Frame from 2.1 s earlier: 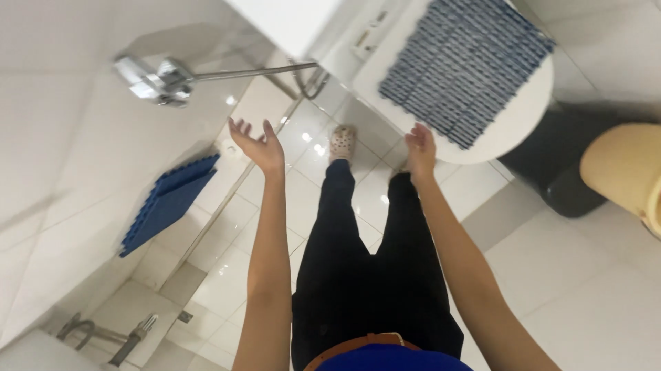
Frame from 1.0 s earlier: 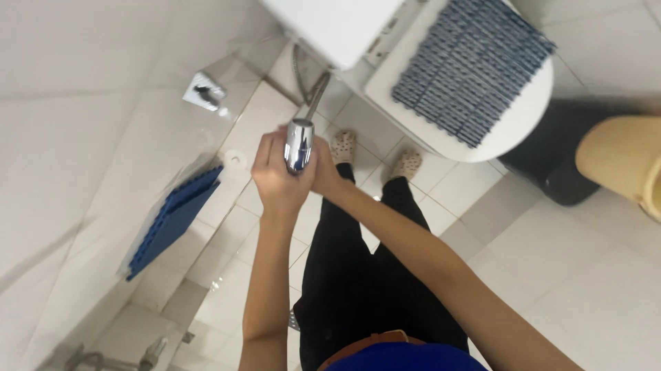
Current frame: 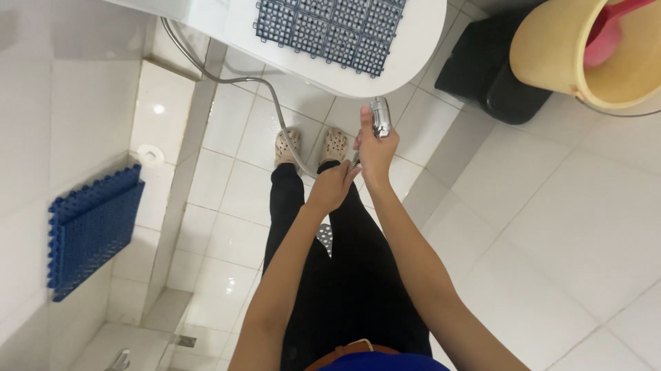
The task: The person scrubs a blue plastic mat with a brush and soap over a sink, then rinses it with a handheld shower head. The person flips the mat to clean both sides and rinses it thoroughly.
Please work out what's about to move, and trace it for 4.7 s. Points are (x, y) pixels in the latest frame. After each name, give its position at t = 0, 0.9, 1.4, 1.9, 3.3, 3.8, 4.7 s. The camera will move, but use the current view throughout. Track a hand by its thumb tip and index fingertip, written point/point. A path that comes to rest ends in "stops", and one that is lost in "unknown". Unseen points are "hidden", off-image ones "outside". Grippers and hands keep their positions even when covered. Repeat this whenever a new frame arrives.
chrome handheld sprayer with hose: (380, 120) (378, 121) (387, 114) (406, 133) (347, 130) (382, 131) (371, 133)
blue plastic grid mat: (333, 15) (333, 15) (333, 15) (333, 15) (333, 15) (333, 15) (274, 20)
left hand: (358, 169)/(348, 172) (354, 171)/(349, 161) (356, 164)/(349, 152) (363, 174)/(352, 169) (338, 182)/(333, 180) (356, 177)/(346, 175) (222, 32)/(195, 38)
right hand: (366, 107)/(365, 125) (368, 111)/(364, 129) (380, 101)/(372, 126) (402, 121)/(385, 145) (336, 123)/(333, 136) (377, 118)/(368, 141) (362, 128)/(359, 148)

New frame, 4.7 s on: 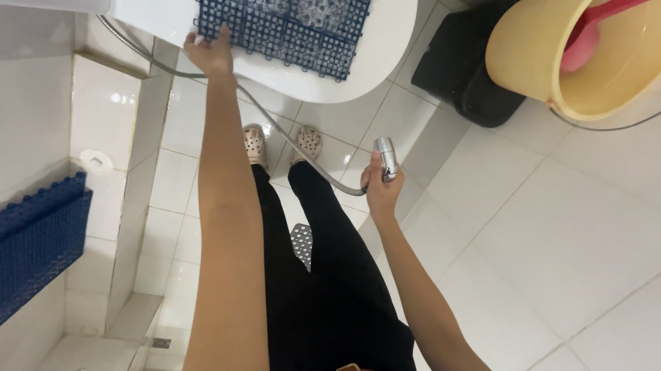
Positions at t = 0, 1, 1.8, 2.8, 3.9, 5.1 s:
chrome handheld sprayer with hose: (386, 160) (401, 158) (369, 154) (331, 133) (335, 141) (398, 136)
blue plastic grid mat: (286, 23) hidden (291, 71) (309, 54) stops
left hand: (225, 27)/(195, 30) (297, 75)/(300, 67) (322, 140)/(332, 123) (332, 155)/(336, 141) (332, 159)/(335, 147) (321, 157)/(332, 142)
right hand: (376, 152)/(371, 171) (389, 154)/(380, 170) (373, 151)/(360, 169) (323, 131)/(325, 136) (325, 143)/(335, 153) (397, 130)/(386, 145)

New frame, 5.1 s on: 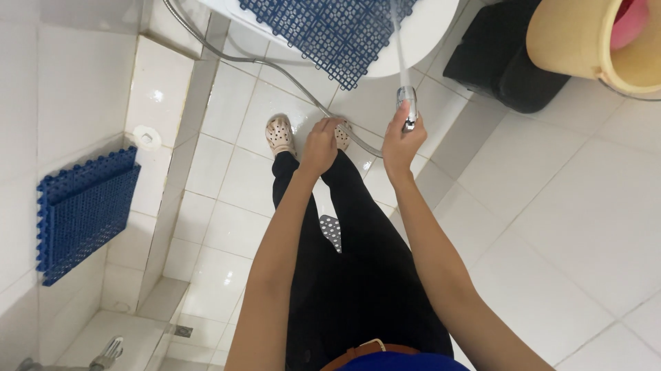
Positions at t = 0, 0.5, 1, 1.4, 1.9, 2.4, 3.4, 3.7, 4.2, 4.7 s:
chrome handheld sprayer with hose: (407, 109) (397, 125) (398, 132) (378, 142) (364, 149) (383, 114) (474, 119) (470, 112) (410, 89) (399, 86)
blue plastic grid mat: (330, 25) (330, 25) (330, 25) (318, 73) (306, 74) (314, 70) (285, 54) (369, 39) (377, 22) (362, 29)
left hand: (330, 135)/(341, 119) (331, 128)/(339, 113) (307, 90)/(294, 78) (302, 69)/(287, 54) (291, 70)/(274, 54) (293, 68)/(280, 52) (330, 40)/(331, 38) (343, 77)/(354, 54) (345, 84)/(354, 57) (342, 81)/(349, 59)
right hand: (406, 103)/(395, 119) (391, 124)/(386, 138) (393, 130)/(386, 146) (373, 142)/(368, 152) (358, 148)/(356, 159) (370, 116)/(367, 127) (488, 125)/(454, 132) (481, 114)/(448, 126) (407, 89)/(397, 103) (393, 87)/(388, 95)

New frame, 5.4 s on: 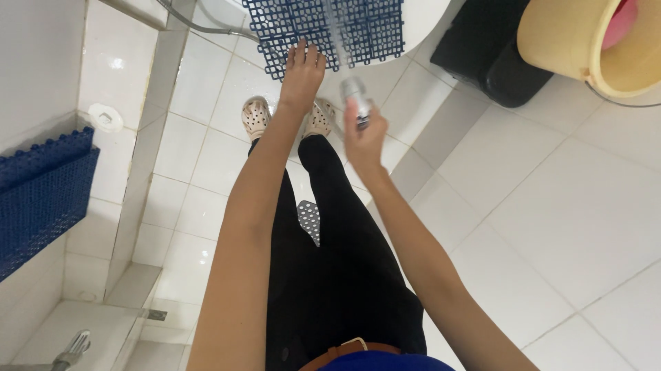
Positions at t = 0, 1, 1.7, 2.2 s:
chrome handheld sprayer with hose: (356, 102) (435, 94) (378, 112) (304, 135)
blue plastic grid mat: (325, 26) (334, 24) (286, 39) (300, 43)
left hand: (310, 77)/(318, 53) (300, 55)/(318, 30) (238, 45)/(214, 22) (246, 44)/(230, 19)
right hand: (348, 103)/(346, 112) (437, 93)/(411, 109) (382, 111)/(364, 127) (300, 137)/(303, 142)

